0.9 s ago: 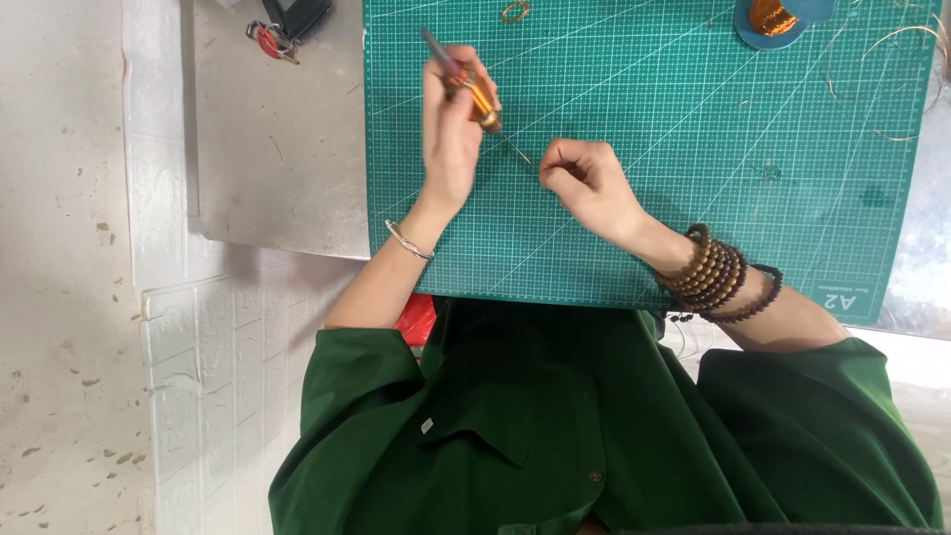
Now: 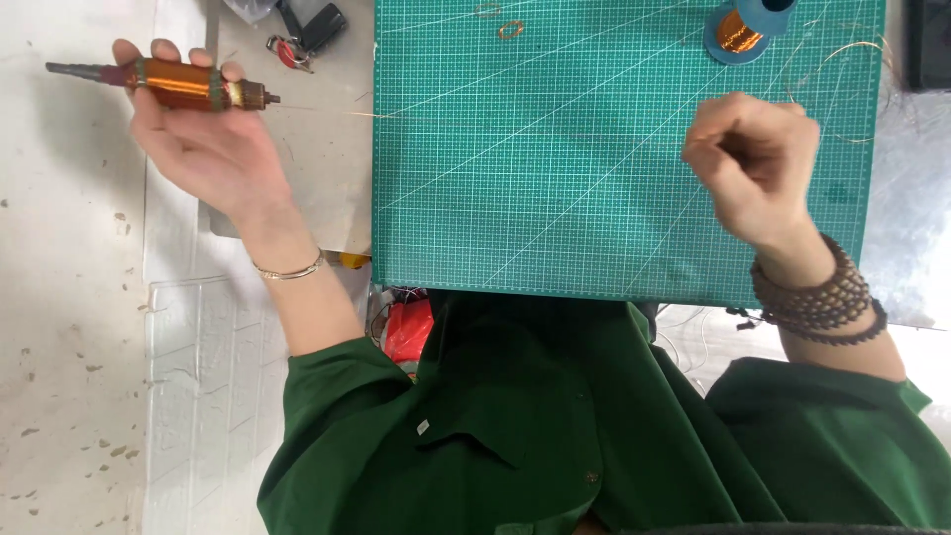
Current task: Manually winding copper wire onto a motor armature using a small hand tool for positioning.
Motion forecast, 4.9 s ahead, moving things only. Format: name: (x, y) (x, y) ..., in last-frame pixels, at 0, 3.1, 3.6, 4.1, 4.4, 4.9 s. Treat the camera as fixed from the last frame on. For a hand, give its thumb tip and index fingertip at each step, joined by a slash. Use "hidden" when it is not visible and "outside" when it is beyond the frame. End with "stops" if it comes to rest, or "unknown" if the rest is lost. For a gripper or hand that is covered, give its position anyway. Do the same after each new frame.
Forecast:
copper-wound motor armature: (178, 85) (526, 104) (509, 101) stops
left hand: (146, 93)/(126, 52) (523, 109)/(527, 101) (524, 89)/(527, 89) (552, 152)/(550, 164) (554, 130)/(561, 140) (636, 118)/(623, 82)

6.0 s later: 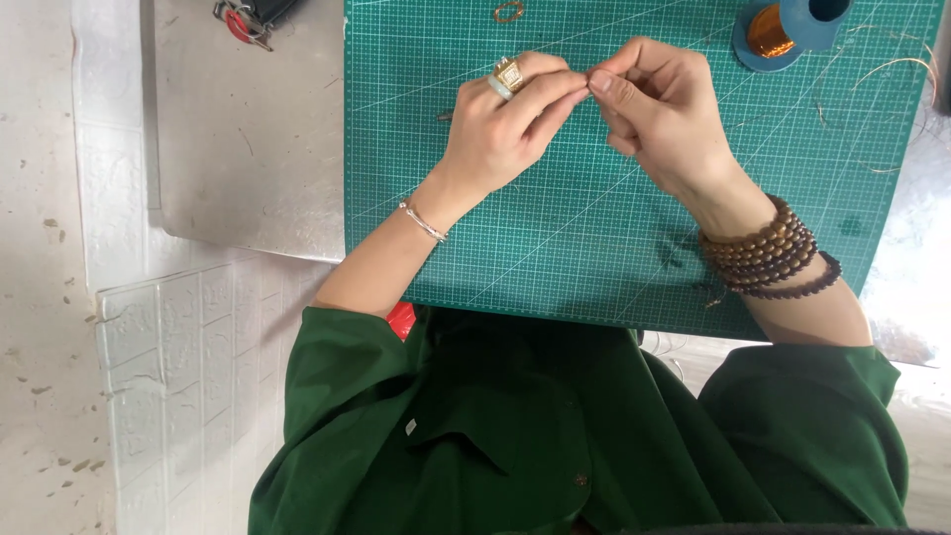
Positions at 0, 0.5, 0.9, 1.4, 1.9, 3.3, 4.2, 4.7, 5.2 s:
left hand: (581, 88)/(577, 80) (591, 106)/(578, 72) (583, 92)/(575, 91) (586, 99)/(590, 85) (585, 108)/(586, 93) (593, 122)/(587, 96) (576, 99)/(586, 96) (572, 99)/(575, 92) (557, 79)/(556, 76)
right hand: (594, 72)/(593, 90) (598, 67)/(600, 80) (599, 72)/(592, 82) (594, 75)/(594, 45) (586, 85)/(583, 49) (586, 92)/(588, 66) (589, 84)/(594, 71) (590, 90)/(600, 104) (600, 82)/(609, 97)

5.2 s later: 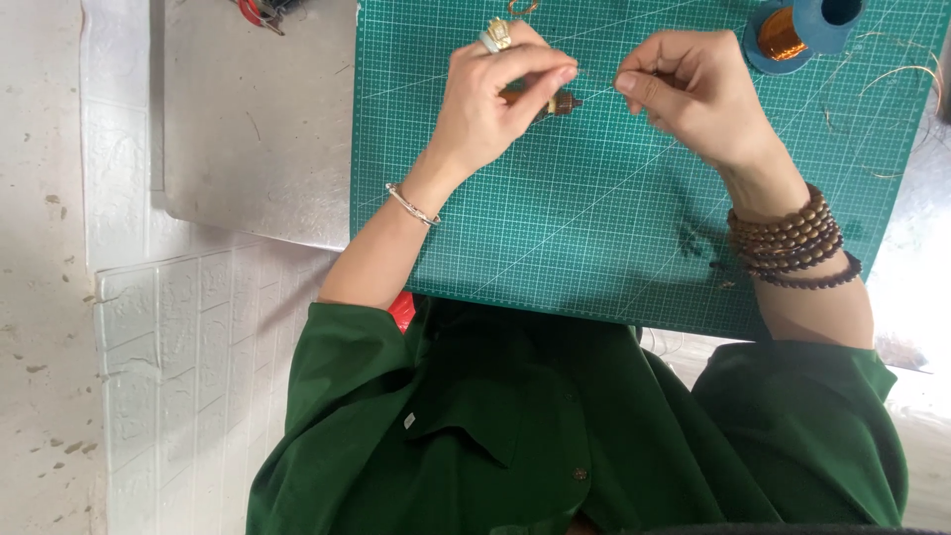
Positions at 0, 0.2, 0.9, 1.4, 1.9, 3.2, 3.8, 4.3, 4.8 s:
copper-wound motor armature: (520, 103) (520, 103) (516, 106) (529, 108) (569, 105) (568, 107) (567, 103) stops
loose strand of thin copper wire: (594, 82) (592, 87) (584, 101) (587, 106) hidden (574, 145) (560, 140) (706, 20) (519, 82)
left hand: (573, 71)/(573, 69) (538, 40)/(536, 49) (492, 117)/(510, 95) (509, 118)/(530, 94) (550, 124)/(558, 94) (545, 105)/(545, 99) (540, 106)/(540, 104) (520, 83)/(514, 85) (541, 87)/(542, 67)
right hand: (615, 78)/(622, 93) (632, 61)/(637, 76) (592, 93)/(602, 105) (592, 96)/(600, 108) (596, 103)/(602, 102) (603, 113)/(607, 109) (594, 105)/(604, 105) (674, 111)/(675, 92) (709, 103)/(711, 91)

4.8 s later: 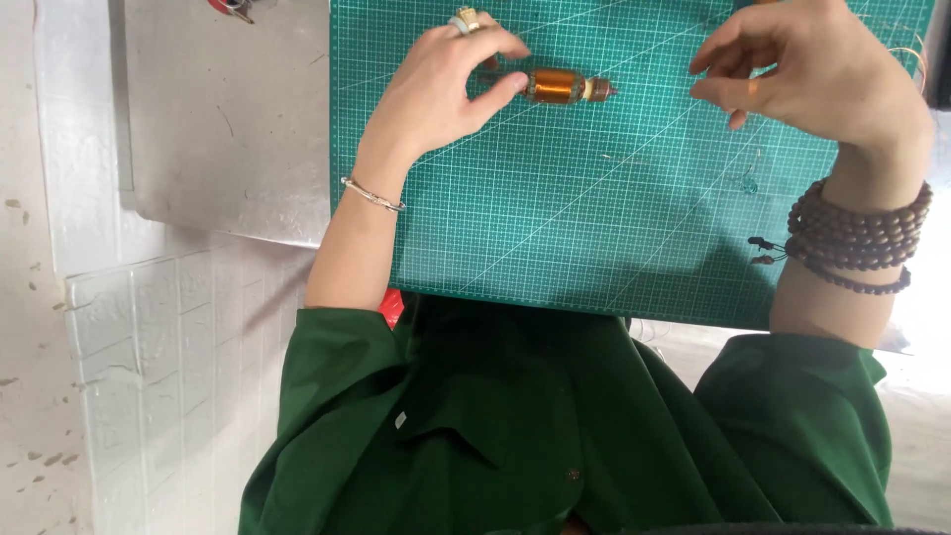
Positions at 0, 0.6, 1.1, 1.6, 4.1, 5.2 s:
loose strand of thin copper wire: (502, 71) (511, 70) (508, 68) (505, 67) (434, 58) (418, 64)
left hand: (525, 77)/(525, 55) (489, 59)/(488, 64) (481, 47)/(475, 51) (482, 52)/(478, 57) (173, 17)/(192, 42) outside
right hand: (696, 90)/(698, 78) (705, 115)/(676, 105) (713, 151)/(678, 94) (611, 88)/(610, 13) (619, 64)/(598, 26) (660, 32)/(663, 43)

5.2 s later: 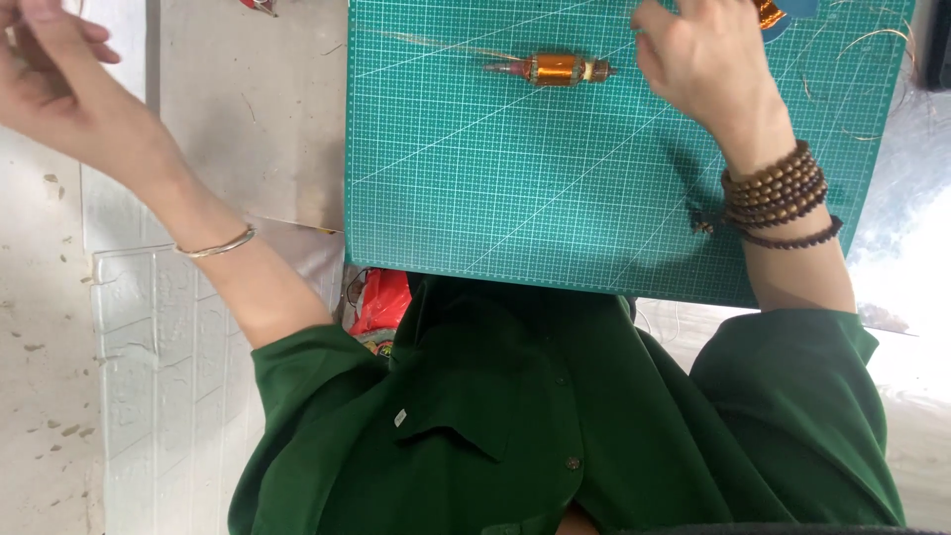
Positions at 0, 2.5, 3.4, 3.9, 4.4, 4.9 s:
copper-wound motor armature: (554, 68) (554, 68) (564, 90) (553, 81) (556, 80) (561, 78)
right hand: (650, 14)/(654, 24) (494, 157)/(476, 123) (785, 125)/(758, 101) (756, 166)/(742, 172) outside/(927, 157) unknown

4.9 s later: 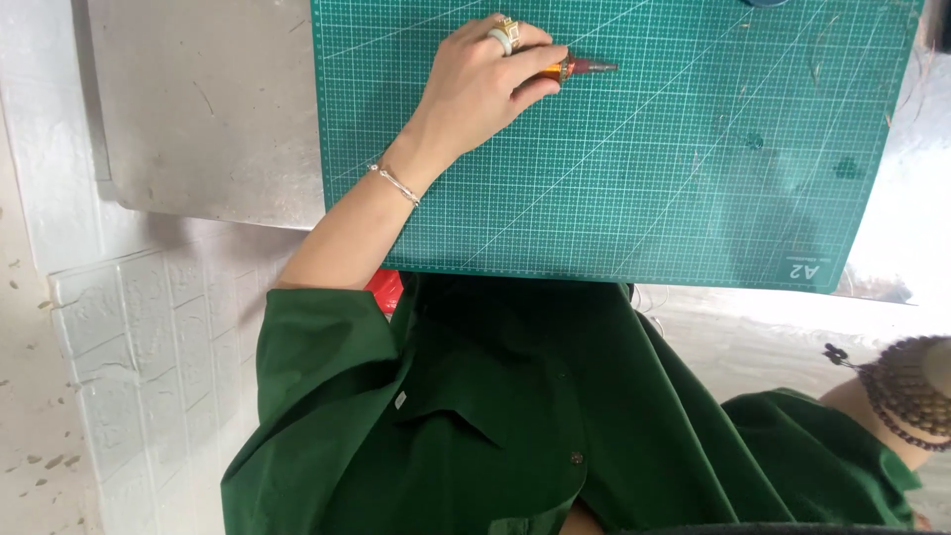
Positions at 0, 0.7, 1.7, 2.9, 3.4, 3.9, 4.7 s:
loose strand of thin copper wire: hidden (567, 299) (579, 88) (628, 65) (631, 54) stops
left hand: (556, 78)/(562, 50) (541, 93)/(543, 57) (540, 91)/(548, 60) (544, 99)/(559, 47) (549, 94)/(565, 46) (559, 61)/(572, 37) (550, 79)/(583, 39)

